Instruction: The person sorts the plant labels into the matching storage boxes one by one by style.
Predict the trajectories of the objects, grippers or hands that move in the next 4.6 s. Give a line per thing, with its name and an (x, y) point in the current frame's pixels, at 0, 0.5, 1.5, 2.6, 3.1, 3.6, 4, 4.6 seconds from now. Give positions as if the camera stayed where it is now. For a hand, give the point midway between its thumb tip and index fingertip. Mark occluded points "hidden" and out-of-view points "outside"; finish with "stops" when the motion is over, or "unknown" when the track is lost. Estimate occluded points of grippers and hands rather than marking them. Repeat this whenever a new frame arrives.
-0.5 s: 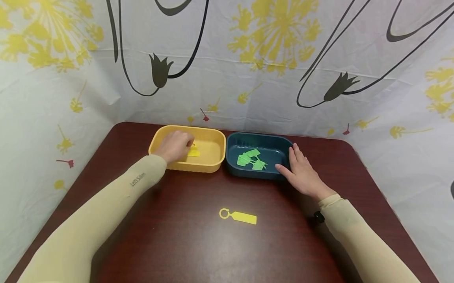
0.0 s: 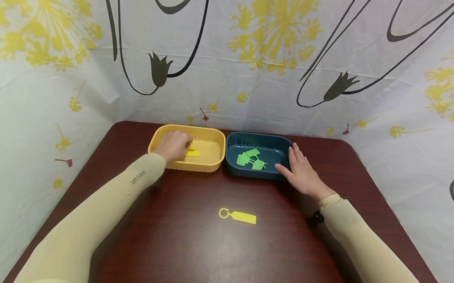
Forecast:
yellow ring-top plant label: (238, 216) (238, 216) (238, 216) (238, 216) (253, 220) stops
left hand: (187, 146) (186, 148) (196, 130) (238, 191) (256, 221) (256, 226) (252, 226) (246, 222)

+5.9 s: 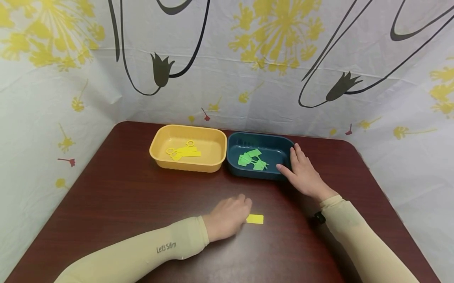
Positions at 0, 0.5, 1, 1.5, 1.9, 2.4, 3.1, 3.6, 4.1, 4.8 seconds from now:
yellow ring-top plant label: (249, 219) (250, 220) (251, 216) (251, 197) (236, 173) (211, 154) (195, 152) (194, 151) stops
left hand: (247, 216) (251, 220) (254, 217) (253, 200) (238, 176) (212, 157) (191, 152) (191, 150) (189, 148) unknown

